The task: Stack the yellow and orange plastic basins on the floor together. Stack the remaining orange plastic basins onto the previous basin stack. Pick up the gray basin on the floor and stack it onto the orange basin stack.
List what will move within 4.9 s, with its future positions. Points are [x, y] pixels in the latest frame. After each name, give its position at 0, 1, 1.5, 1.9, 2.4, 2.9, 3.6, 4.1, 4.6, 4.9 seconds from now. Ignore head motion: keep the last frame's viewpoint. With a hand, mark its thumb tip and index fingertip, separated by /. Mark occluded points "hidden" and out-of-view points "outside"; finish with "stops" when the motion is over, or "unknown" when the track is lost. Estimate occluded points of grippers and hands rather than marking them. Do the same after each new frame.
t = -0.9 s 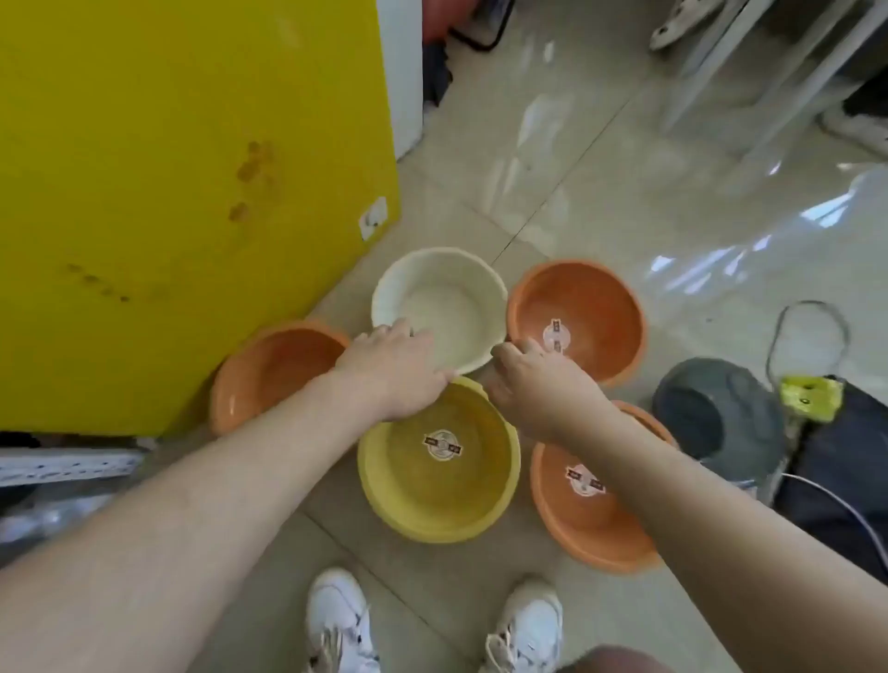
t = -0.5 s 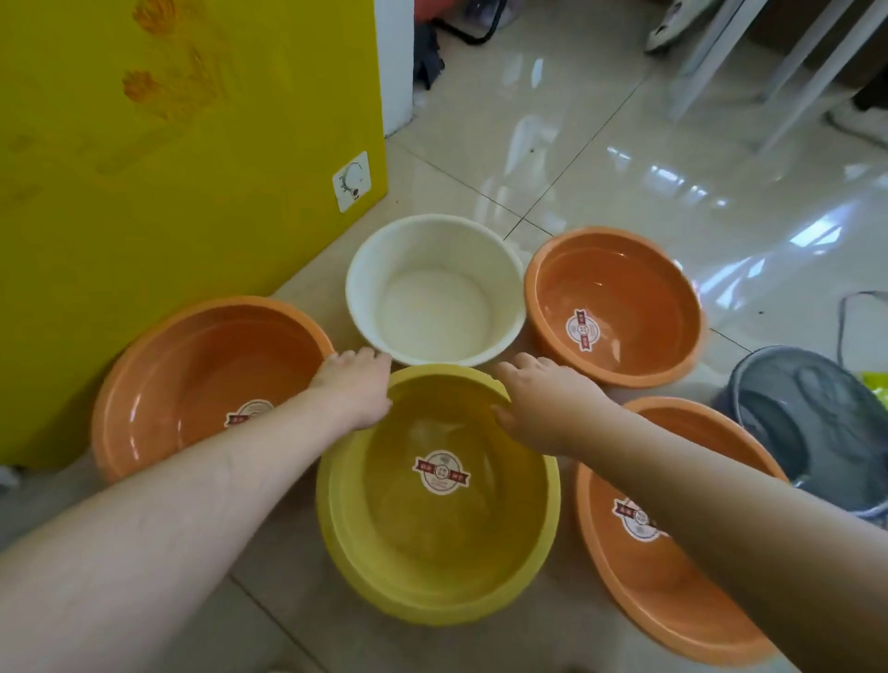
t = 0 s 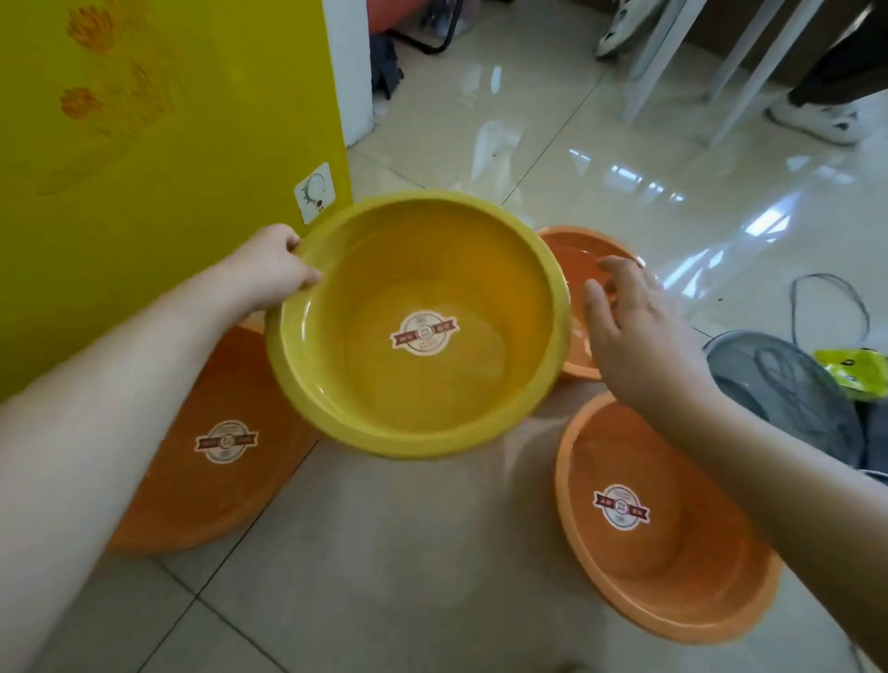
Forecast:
yellow plastic basin: [419, 325] [422, 328] [373, 411] hidden hidden hidden hidden hidden hidden hidden
orange plastic basin: [590, 284] [596, 241] [431, 312] [433, 344] [449, 414] hidden hidden hidden hidden hidden
orange plastic basin: [208, 444] [208, 444] [192, 429] [208, 347] [429, 298] [434, 340] hidden hidden hidden hidden
orange plastic basin: [666, 520] [666, 520] [666, 520] [666, 520] [641, 502] [588, 485] [429, 372] [441, 378] stops
translucent gray basin: [780, 402] [780, 402] [780, 402] [780, 402] [780, 402] [780, 402] [780, 402] [780, 402] [771, 356] [570, 245]
left hand: [326, 275]/[313, 252] [412, 417]/[444, 396] [243, 515]/[252, 480] [248, 418]/[264, 392] [398, 388]/[412, 399] [381, 437]/[416, 430] [428, 505]/[471, 495] unknown
right hand: [587, 281]/[598, 258] [566, 311]/[555, 300] [424, 416]/[411, 404] [474, 347]/[482, 347] [586, 433]/[564, 422] [580, 359]/[585, 360] [522, 353]/[532, 349] [683, 378]/[703, 358] [700, 373]/[695, 367] [505, 322]/[503, 314]

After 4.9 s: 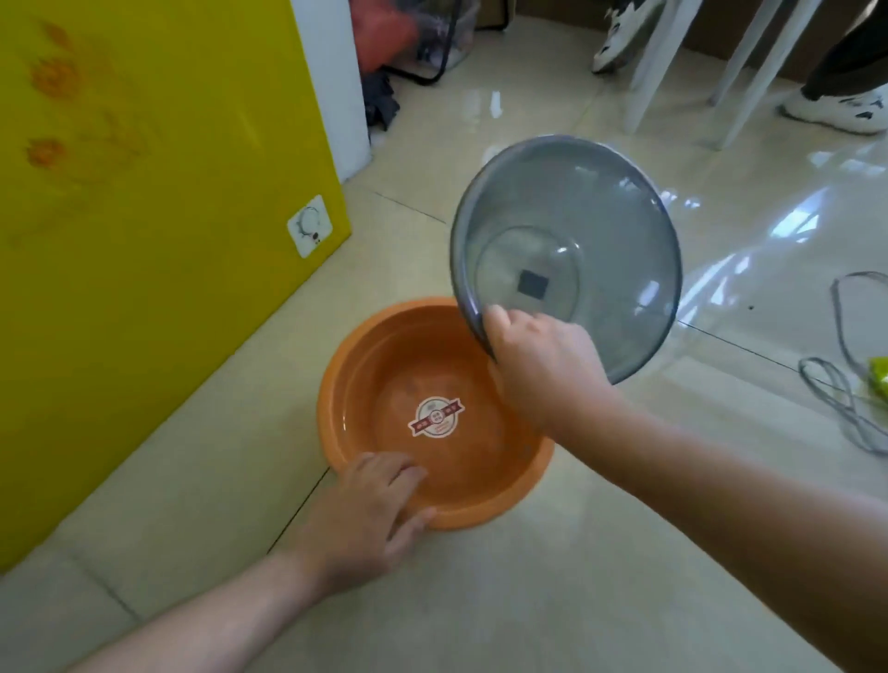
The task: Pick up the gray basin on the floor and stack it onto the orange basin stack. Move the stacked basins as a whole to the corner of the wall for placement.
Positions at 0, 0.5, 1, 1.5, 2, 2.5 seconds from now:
orange plastic basin: [436, 412] [436, 412] [431, 416] [424, 370] [418, 215] [429, 138]
translucent gray basin: [566, 260] [395, 405] [368, 434] [353, 354] [373, 132] [434, 104]
left hand: [429, 509]/[421, 477] [317, 435]/[312, 409] [348, 423]/[315, 387] [327, 356]/[336, 376] [325, 195]/[333, 215] [372, 162]/[385, 170]
right hand: [499, 348]/[496, 339] [432, 481]/[420, 470] [451, 411]/[469, 406] [507, 327]/[510, 366] [502, 189]/[491, 211] [486, 121]/[476, 115]

